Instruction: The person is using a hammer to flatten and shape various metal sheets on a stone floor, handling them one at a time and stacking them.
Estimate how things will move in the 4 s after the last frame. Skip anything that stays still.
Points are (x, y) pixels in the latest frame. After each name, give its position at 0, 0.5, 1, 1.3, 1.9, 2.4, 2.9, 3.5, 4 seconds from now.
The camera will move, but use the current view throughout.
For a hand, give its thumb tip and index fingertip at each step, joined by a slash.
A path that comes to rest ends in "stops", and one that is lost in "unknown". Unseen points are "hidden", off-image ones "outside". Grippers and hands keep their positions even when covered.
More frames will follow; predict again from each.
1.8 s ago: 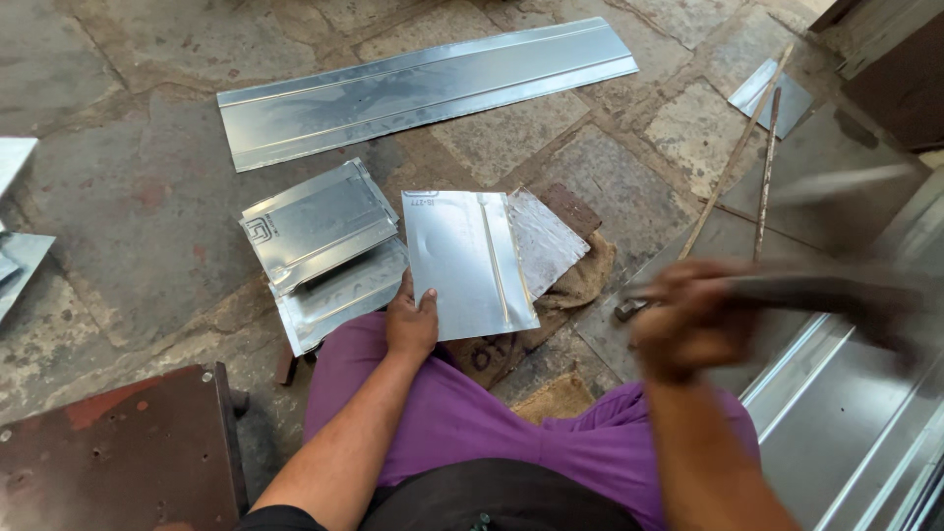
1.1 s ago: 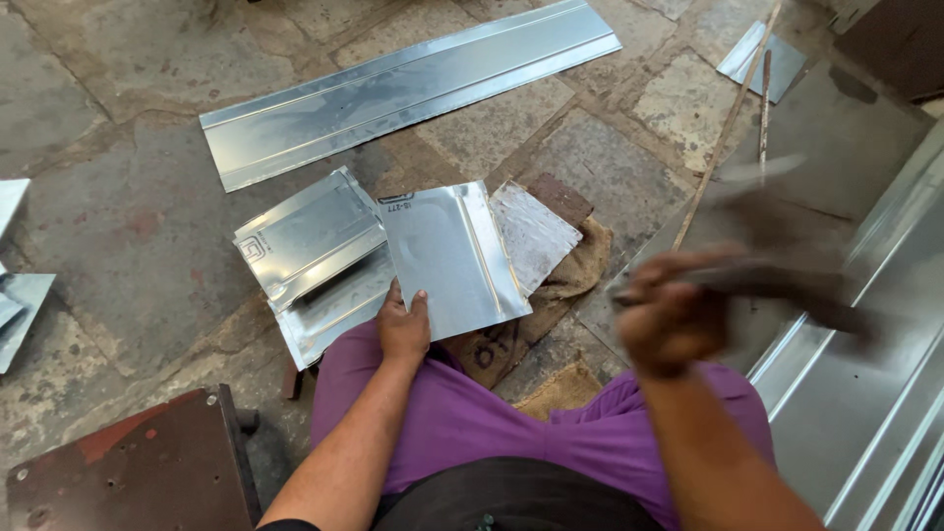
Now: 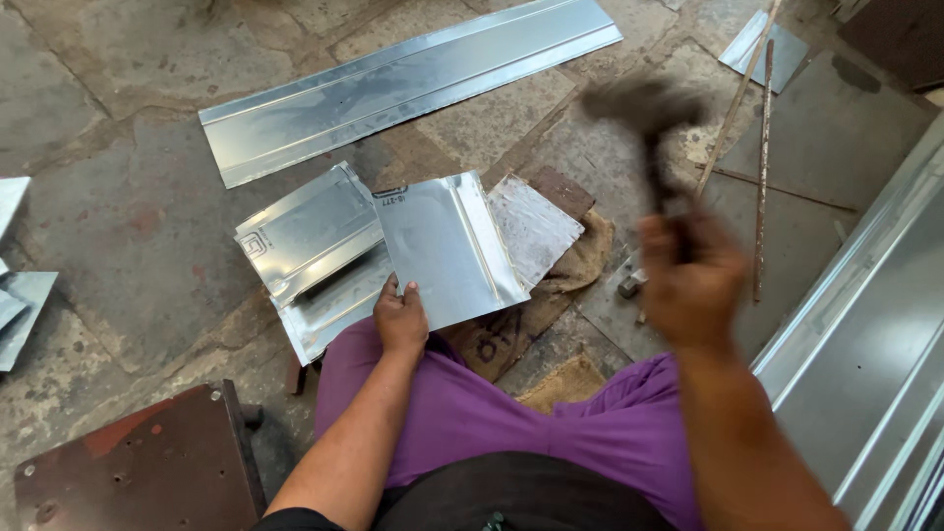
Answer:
ball-peen hammer with dark metal handle: (655, 165) (562, 267) (704, 263) (598, 234) (583, 250) (941, 247) (568, 227) (836, 147) (564, 189)
small ridged metal sheet stamped IS-277: (448, 249) (455, 248) (450, 247) (447, 246) (449, 245) (474, 264) (470, 266) (477, 274) (474, 274)
left hand: (412, 286)/(406, 272) (421, 285)/(414, 277) (421, 282)/(410, 277) (421, 280)/(405, 277) (424, 279)/(404, 276) (443, 292)/(422, 287) (439, 287)/(424, 283) (448, 293)/(422, 276) (448, 293)/(424, 273)
right hand: (645, 226)/(646, 226) (572, 289)/(578, 267) (655, 288)/(657, 262) (599, 274)/(609, 254) (586, 290)/(595, 270) (882, 269)/(882, 219) (569, 258)/(576, 244) (741, 174)/(737, 179) (572, 234)/(591, 202)

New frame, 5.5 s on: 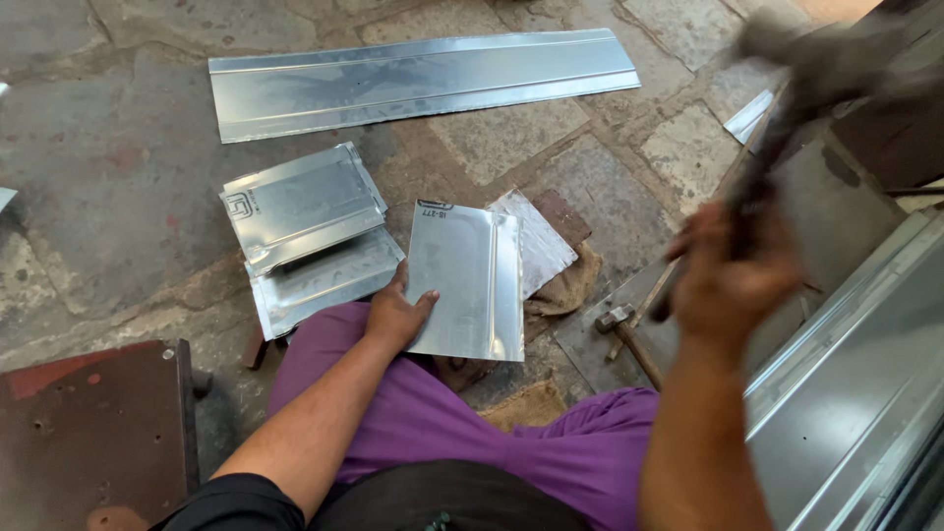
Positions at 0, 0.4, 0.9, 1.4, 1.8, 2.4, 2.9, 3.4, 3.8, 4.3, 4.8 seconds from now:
ball-peen hammer with dark metal handle: (774, 145) (558, 265) (747, 220) (759, 146) (557, 260) (547, 273) (742, 255) (746, 173) (536, 276) (662, 266) (738, 214)
left hand: (434, 294)/(400, 257) (437, 295)/(402, 258) (437, 292)/(400, 256) (438, 291)/(403, 254) (438, 288)/(403, 252) (440, 291)/(403, 255) (438, 285)/(403, 252) (428, 281)/(401, 252) (423, 281)/(399, 249) (422, 288)/(393, 258) (414, 288)/(391, 259)
right hand: (705, 216)/(717, 197) (564, 257)/(571, 250) (676, 241)/(675, 226) (704, 202)/(700, 192) (553, 268)/(565, 252) (559, 283)/(570, 267) (671, 270)/(676, 256) (695, 233)/(700, 219) (542, 291)/(556, 268) (620, 284)/(619, 269) (678, 262)/(676, 244)

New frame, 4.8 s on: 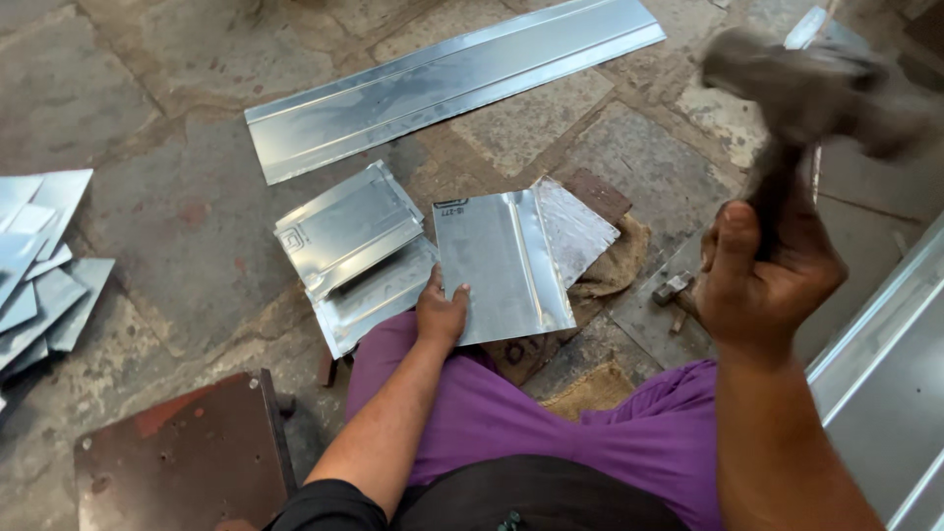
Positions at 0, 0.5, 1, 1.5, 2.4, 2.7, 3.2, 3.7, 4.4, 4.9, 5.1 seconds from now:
ball-peen hammer with dark metal handle: (779, 159) (628, 225) (578, 276) (697, 252) (577, 273) (719, 175) (588, 245) (577, 286) (572, 284) (685, 261) (573, 285)
small ridged metal sheet stamped IS-277: (499, 267) (491, 270) (486, 263) (484, 263) (478, 259) (474, 255) (472, 255) (470, 253) (468, 252) stops
left hand: (464, 288)/(439, 264) (457, 289)/(436, 264) (451, 287)/(432, 263) (447, 284)/(424, 263) (439, 280)/(415, 263) (436, 279)/(410, 263) (436, 280)/(412, 263) (433, 278)/(410, 262) (429, 275)/(406, 259) stops
right hand: (718, 224)/(716, 204) (629, 252)/(639, 236) (583, 282)/(591, 261) (660, 261)/(656, 253) (580, 297)/(585, 286) (688, 233)/(699, 207) (593, 278)/(600, 254) (580, 293)/(588, 269) (577, 291)/(580, 274) (660, 287)/(650, 263) (579, 299)/(584, 284)

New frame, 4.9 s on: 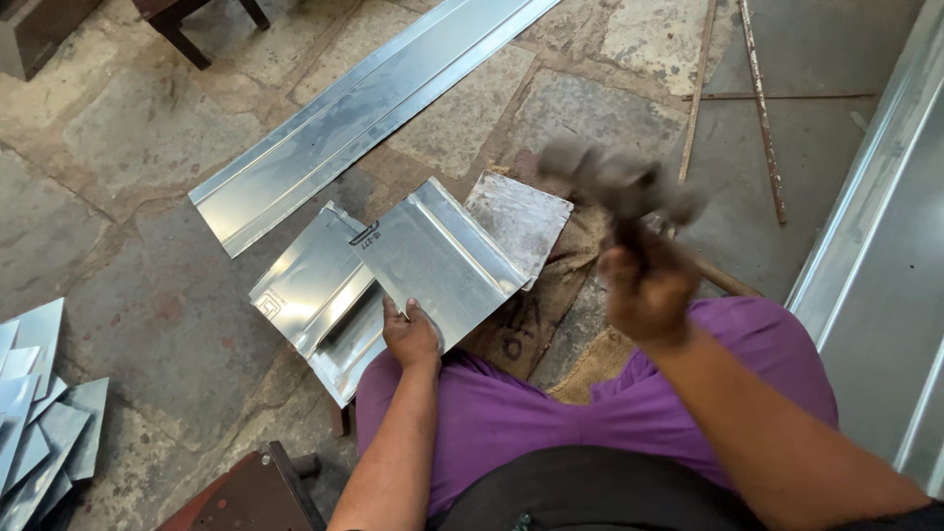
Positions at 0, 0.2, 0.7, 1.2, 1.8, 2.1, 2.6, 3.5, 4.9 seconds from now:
ball-peen hammer with dark metal handle: (627, 221) (545, 268) (557, 271) (579, 273) (623, 266) (629, 276) (632, 269) (534, 197) (547, 247)
small ridged metal sheet stamped IS-277: (440, 263) (440, 261) (438, 260) (435, 269) (431, 230) (485, 239) (468, 248) (486, 268) (474, 252)
left hand: (413, 301)/(387, 293) (414, 300)/(388, 294) (411, 299)/(387, 289) (409, 301)/(411, 304) (395, 235)/(393, 238) (417, 245)/(421, 234) (447, 278)/(440, 291) (468, 294)/(427, 280) (450, 286)/(435, 275)
right hand: (609, 256)/(597, 233) (554, 281)/(556, 263) (566, 288)/(561, 259) (589, 283)/(587, 281) (613, 252)/(616, 270) (618, 254)/(622, 272) (621, 262)/(626, 273) (546, 211)/(548, 180) (564, 262)/(561, 229)

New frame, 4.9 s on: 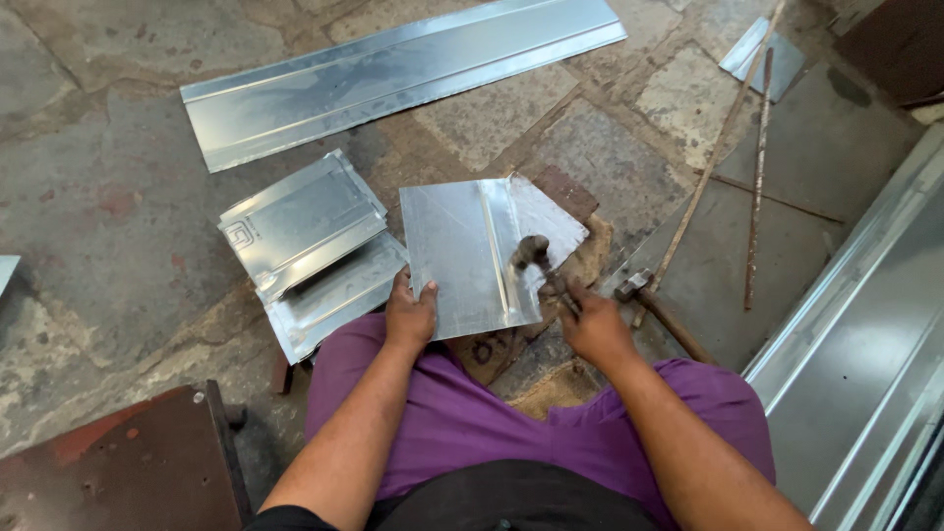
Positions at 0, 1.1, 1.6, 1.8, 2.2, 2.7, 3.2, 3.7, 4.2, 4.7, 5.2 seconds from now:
ball-peen hammer with dark metal handle: (552, 279) (828, 217) (566, 205) (662, 158) (553, 227) (558, 252) (751, 202) (690, 158) (572, 233) (534, 266) (704, 205)
small ridged metal sheet stamped IS-277: (466, 257) (485, 273) (487, 272) (488, 269) (489, 271) (487, 270) (488, 266) (484, 261) (485, 256) (479, 253) (470, 248)
left hand: (431, 282)/(417, 265) (449, 290)/(429, 264) (447, 288)/(428, 262) (449, 287)/(431, 263) (449, 286)/(430, 262) (447, 288)/(433, 269) (450, 284)/(437, 263) (444, 281)/(429, 275) (447, 284)/(425, 268) (447, 282)/(428, 269) (445, 283)/(420, 267)
right hand: (563, 298)/(571, 267) (717, 228)/(718, 220) (565, 237)/(579, 212) (626, 224)/(638, 202) (559, 260)/(569, 235) (567, 274)/(576, 249) (669, 244)/(676, 223) (663, 223)/(674, 196) (576, 275)/(585, 249) (549, 285)/(558, 262) (644, 254)/(655, 222)

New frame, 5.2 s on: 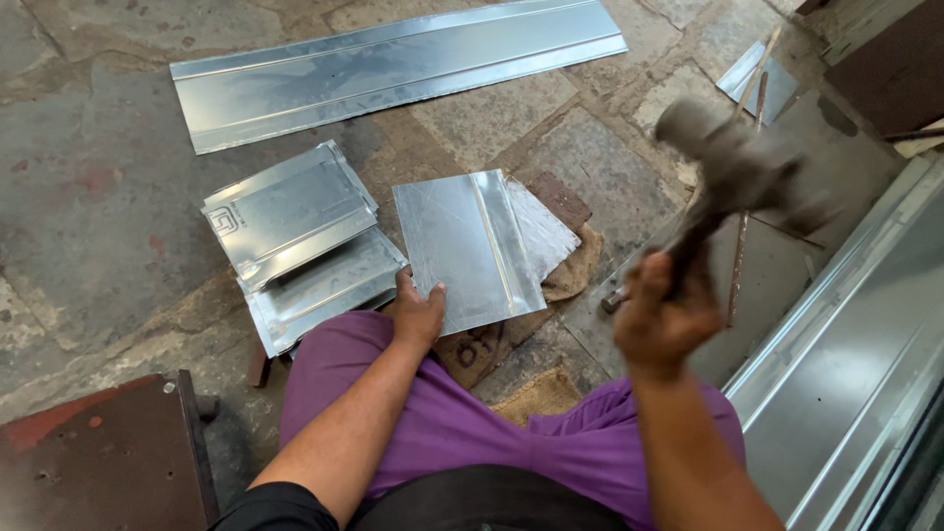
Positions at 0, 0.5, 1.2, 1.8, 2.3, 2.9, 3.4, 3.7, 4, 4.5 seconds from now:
ball-peen hammer with dark metal handle: (705, 221) (669, 201) (683, 221) (613, 248) (554, 312) (615, 325) (773, 251) (661, 255) (599, 260) (625, 325)
small ridged metal sheet stamped IS-277: (466, 251) (471, 251) (464, 251) (460, 247) (454, 244) (450, 243) (467, 299) (472, 301) (470, 305) (505, 240)
left hand: (440, 285)/(415, 267) (443, 286)/(417, 264) (440, 289)/(411, 266) (436, 287)/(404, 265) (433, 283)/(402, 262) (418, 258)/(401, 247) (413, 311)/(405, 293) (418, 312)/(410, 293) (418, 314)/(409, 300) (454, 242)/(451, 248)
right hand: (644, 266)/(656, 236) (645, 268)/(659, 236) (650, 282)/(658, 262) (604, 300)/(622, 266) (560, 342)/(565, 310) (608, 318)/(606, 326) (720, 307)/(742, 277) (633, 281)/(641, 263) (596, 296)/(609, 274) (613, 320)/(617, 329)

